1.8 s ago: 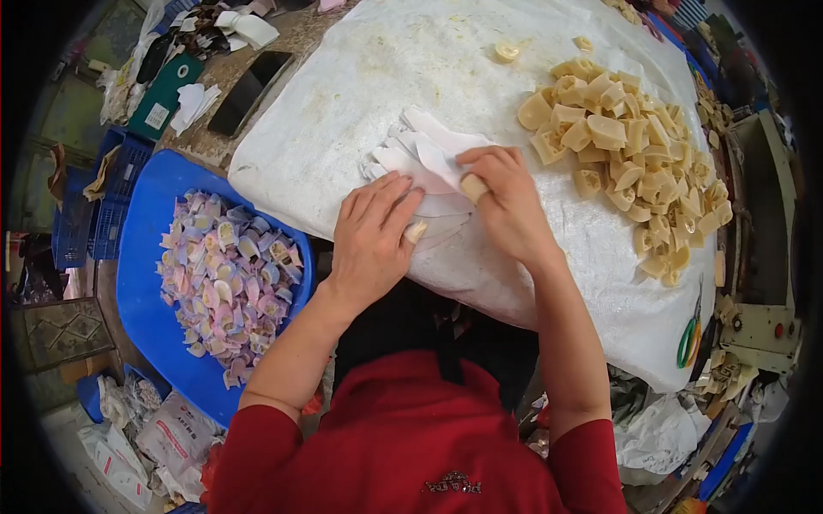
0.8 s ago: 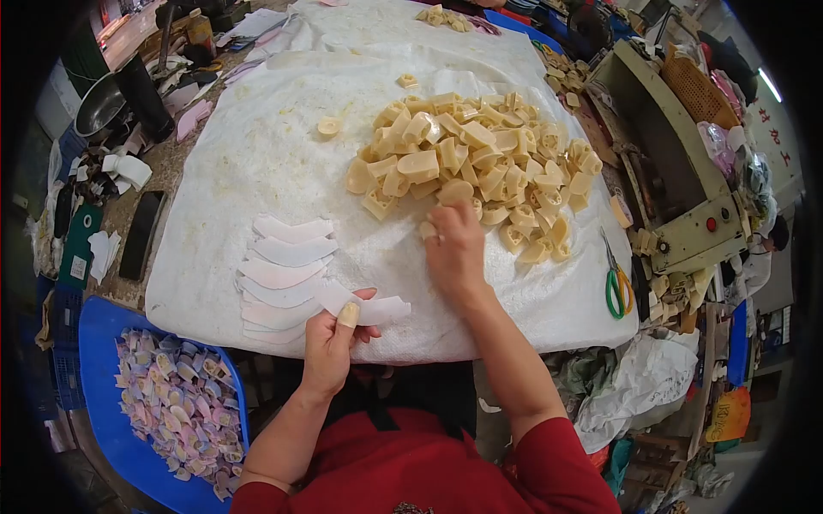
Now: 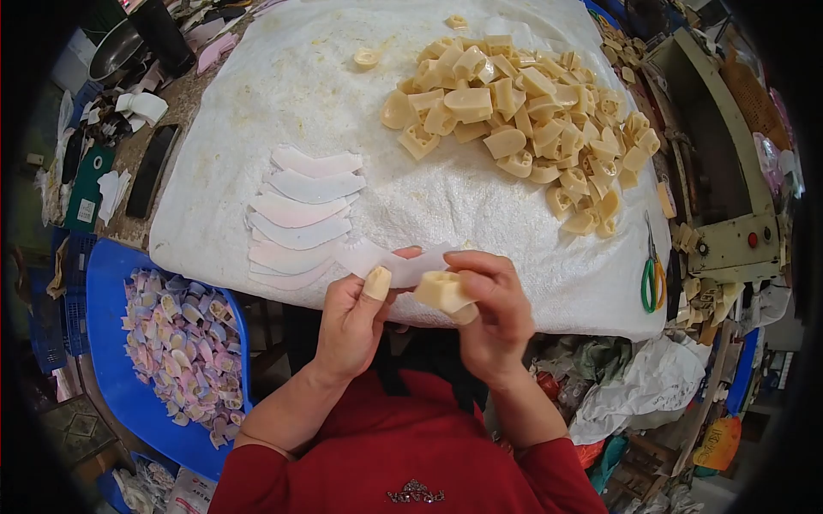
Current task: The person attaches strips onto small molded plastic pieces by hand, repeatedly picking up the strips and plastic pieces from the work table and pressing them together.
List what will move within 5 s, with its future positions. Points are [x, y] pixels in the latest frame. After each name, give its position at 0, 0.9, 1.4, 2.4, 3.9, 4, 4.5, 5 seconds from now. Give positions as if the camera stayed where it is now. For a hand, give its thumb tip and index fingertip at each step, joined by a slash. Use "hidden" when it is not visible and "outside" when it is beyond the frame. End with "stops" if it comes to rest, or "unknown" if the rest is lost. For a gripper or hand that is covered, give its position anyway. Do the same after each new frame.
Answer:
pink curved glitter strip: [396, 267] [384, 274] [414, 297] [392, 286] [431, 285] [446, 302] [426, 309] [435, 337]
beige molded plastic heel: [441, 290] [423, 288] [422, 284] [405, 290] [414, 310] [430, 323] [436, 311] [433, 336]
left hand: [376, 266]/[407, 246] [384, 285]/[404, 258] [403, 291]/[411, 272] [384, 291]/[393, 282] [402, 320]/[402, 322] [425, 337]/[417, 336] [422, 325]/[427, 323] [425, 339]/[418, 338]
right hand: [443, 298]/[460, 275] [437, 298]/[436, 285] [436, 308]/[431, 289] [430, 311]/[420, 296] [452, 321]/[442, 303] [484, 301]/[459, 285] [461, 311]/[435, 299] [445, 331]/[435, 304]

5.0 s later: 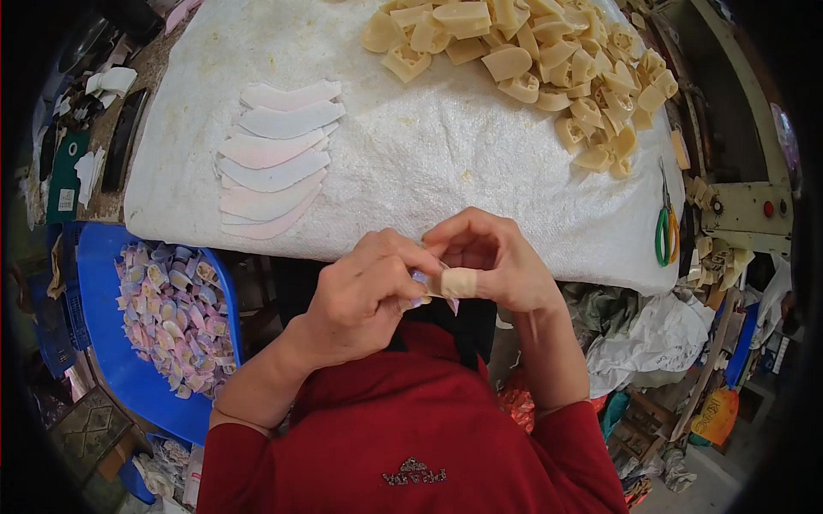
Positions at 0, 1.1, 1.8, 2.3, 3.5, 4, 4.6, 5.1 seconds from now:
pink curved glitter strip: [431, 285] [430, 254] [403, 255] [422, 272] [439, 238] [414, 296] [427, 268] [420, 245]
beige molded plastic heel: [428, 284] [434, 262] [424, 266] [435, 291] [429, 241] [420, 282] [424, 262] [416, 250]
left hand: [419, 287]/[409, 286] [440, 256]/[431, 250] [417, 269]/[432, 201] [410, 280]/[420, 195] [448, 297]/[407, 186] [398, 293]/[431, 245] [445, 276]/[425, 240] [438, 250]/[410, 232]
right hand: [441, 277]/[430, 245] [435, 245]/[450, 239] [420, 292]/[427, 232] [423, 247]/[406, 250] [430, 249]/[432, 218] [437, 261]/[438, 259] [442, 237]/[427, 228] [431, 239]/[415, 211]

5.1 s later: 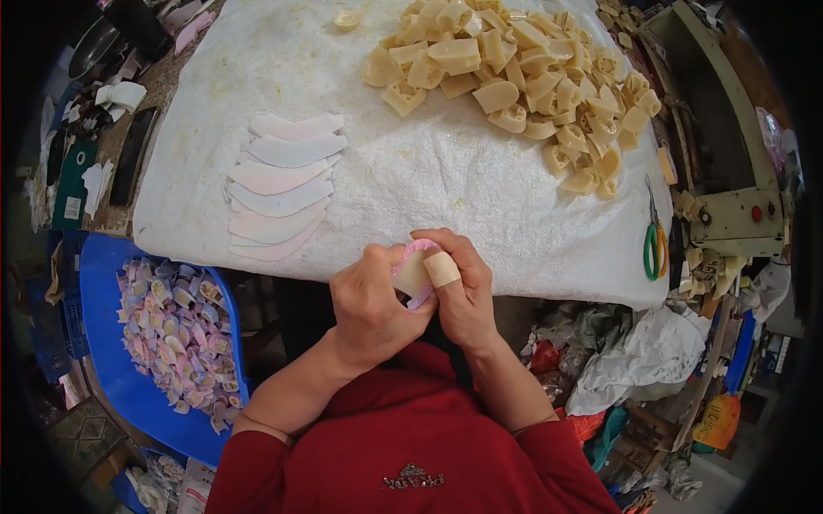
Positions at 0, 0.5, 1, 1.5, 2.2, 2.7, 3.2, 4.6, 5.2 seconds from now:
pink curved glitter strip: [417, 267] [262, 270] hidden hidden hidden hidden hidden hidden hidden
beige molded plastic heel: [413, 272] [263, 276] hidden hidden hidden hidden hidden hidden hidden
lavender curved glitter strip: [294, 152] [294, 152] [294, 152] [353, 131] [356, 211] [355, 220] [371, 236] [400, 257] [431, 281]
beige molded plastic heel: [495, 96] [495, 96] [495, 96] [495, 96] [477, 159] [463, 208] [413, 269] [418, 258] [406, 270]
left hand: [432, 272]/[407, 256] [231, 306]/[289, 253] [159, 295]/[134, 279] [282, 226]/[278, 187] [340, 200]/[379, 184] [334, 215]/[366, 197] [365, 253]/[401, 233] [392, 264]/[393, 233] [401, 274]/[395, 276]
right hand: [426, 262]/[412, 236] [386, 219]/[375, 201] [325, 166]/[310, 140] [391, 159]/[367, 142] [498, 118]/[478, 98] [471, 228]/[474, 198] [417, 266]/[433, 253] [417, 274]/[416, 254] [417, 279]/[408, 265]

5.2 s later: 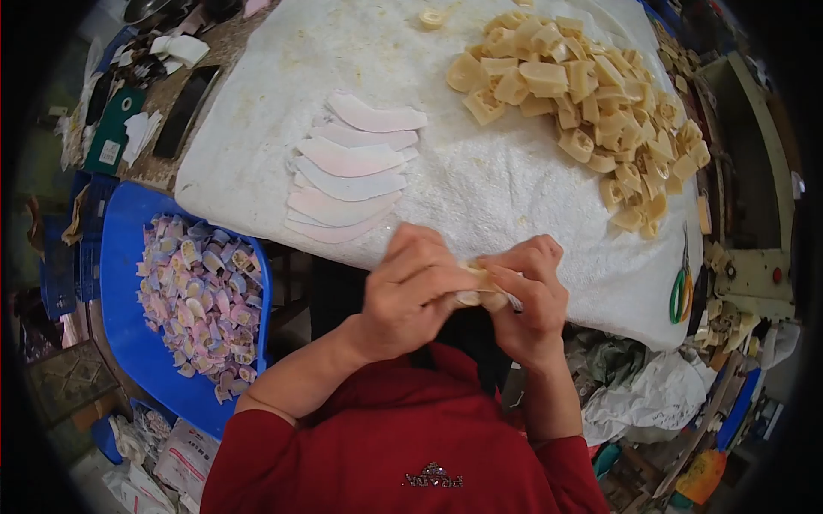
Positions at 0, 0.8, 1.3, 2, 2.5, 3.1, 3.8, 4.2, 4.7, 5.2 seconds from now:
lavender curved glitter strip: [495, 290] [494, 272] [489, 279] [494, 269] [485, 276] [491, 283] [485, 260] [482, 268] [477, 277] [487, 273]
beige molded plastic heel: [476, 276] [499, 284] [486, 269] [495, 269] [507, 279] [516, 286] [511, 264] [509, 271] [500, 291] [498, 296]
left hand: [472, 280]/[470, 280] [470, 297]/[478, 298] [464, 280]/[460, 280] [481, 270]/[474, 255] [493, 282]/[485, 273] [489, 306]/[493, 297] [476, 276]/[479, 260] [468, 283]/[490, 280] [473, 282]/[488, 229] [462, 271]/[484, 225]
right hand: [481, 286]/[483, 273] [531, 284]/[506, 274] [509, 276]/[493, 260] [513, 276]/[501, 243] [496, 276]/[499, 268] [501, 301]/[516, 247] [494, 276]/[509, 235] [493, 280]/[504, 238] [482, 307]/[499, 260] [499, 283]/[488, 251]

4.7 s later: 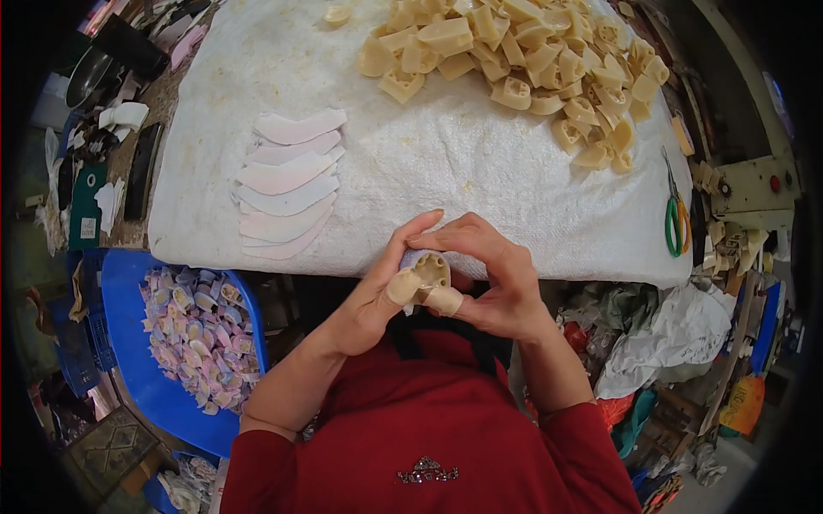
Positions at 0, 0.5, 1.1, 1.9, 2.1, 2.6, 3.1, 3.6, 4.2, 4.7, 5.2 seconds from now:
lavender curved glitter strip: [413, 260] [422, 253] [409, 244] [440, 250] [428, 277] [444, 278] [446, 265] [366, 237] [158, 332] hidden hidden
beige molded plastic heel: [430, 270] [426, 275] [420, 265] [433, 249] [431, 260] [440, 267] [439, 259] [367, 246] [160, 330] hidden hidden
pale pink curved strip: [284, 176] [284, 176] [284, 176] [284, 176] [284, 176] [284, 176] [284, 176] [284, 176] [284, 176] [288, 170] [382, 184]
left hand: [402, 266]/[419, 207] [380, 259]/[415, 204] [405, 252]/[406, 206] [456, 293]/[412, 206] [432, 281]/[428, 230] [445, 281]/[433, 239] [455, 265]/[426, 237] [343, 260]/[393, 230] [158, 332]/[135, 327] [288, 235]/[282, 204] [393, 237]/[371, 182]
right hand: [430, 289]/[428, 237] [435, 260]/[421, 229] [435, 262]/[405, 236] [437, 262]/[437, 232] [462, 237]/[445, 231] [455, 228]/[445, 238] [457, 231]/[435, 224] [462, 250]/[425, 205] [338, 191]/[324, 165] [337, 176]/[316, 170] [438, 205]/[419, 180]

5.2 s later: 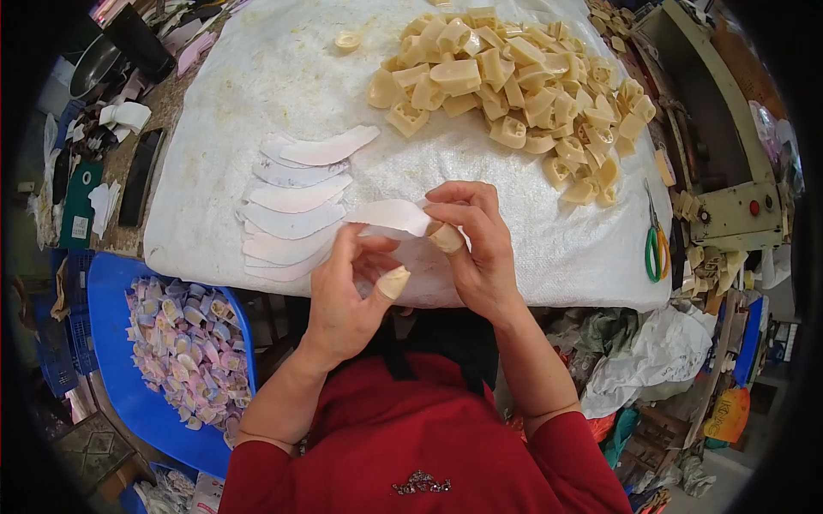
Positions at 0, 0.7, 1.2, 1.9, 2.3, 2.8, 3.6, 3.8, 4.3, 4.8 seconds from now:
pale pink curved strip: [390, 216] [373, 229] [393, 243] [388, 245] [464, 205] [499, 199] [476, 197] [461, 194] [476, 223] [459, 152]
beige molded plastic heel: hidden hidden hidden [508, 206] [509, 220] [522, 219] [495, 258] [505, 273] [499, 283] [539, 244]
left hand: [401, 267]/[379, 213] [364, 258]/[352, 200] [381, 233]/[418, 226] [379, 235]/[409, 232] [452, 198]/[480, 182] [510, 204]/[519, 175] [495, 211]/[508, 187] [480, 208]/[502, 192] [503, 236]/[518, 238] [480, 169]/[469, 146]
right hand: [441, 238]/[427, 215] [447, 245]/[435, 221] [473, 111]/[456, 88] [516, 224]/[523, 183] [524, 221]/[511, 194] [516, 220]/[518, 193] [527, 228]/[498, 219] [537, 236]/[505, 236] [513, 261]/[495, 251] [533, 251]/[543, 217]

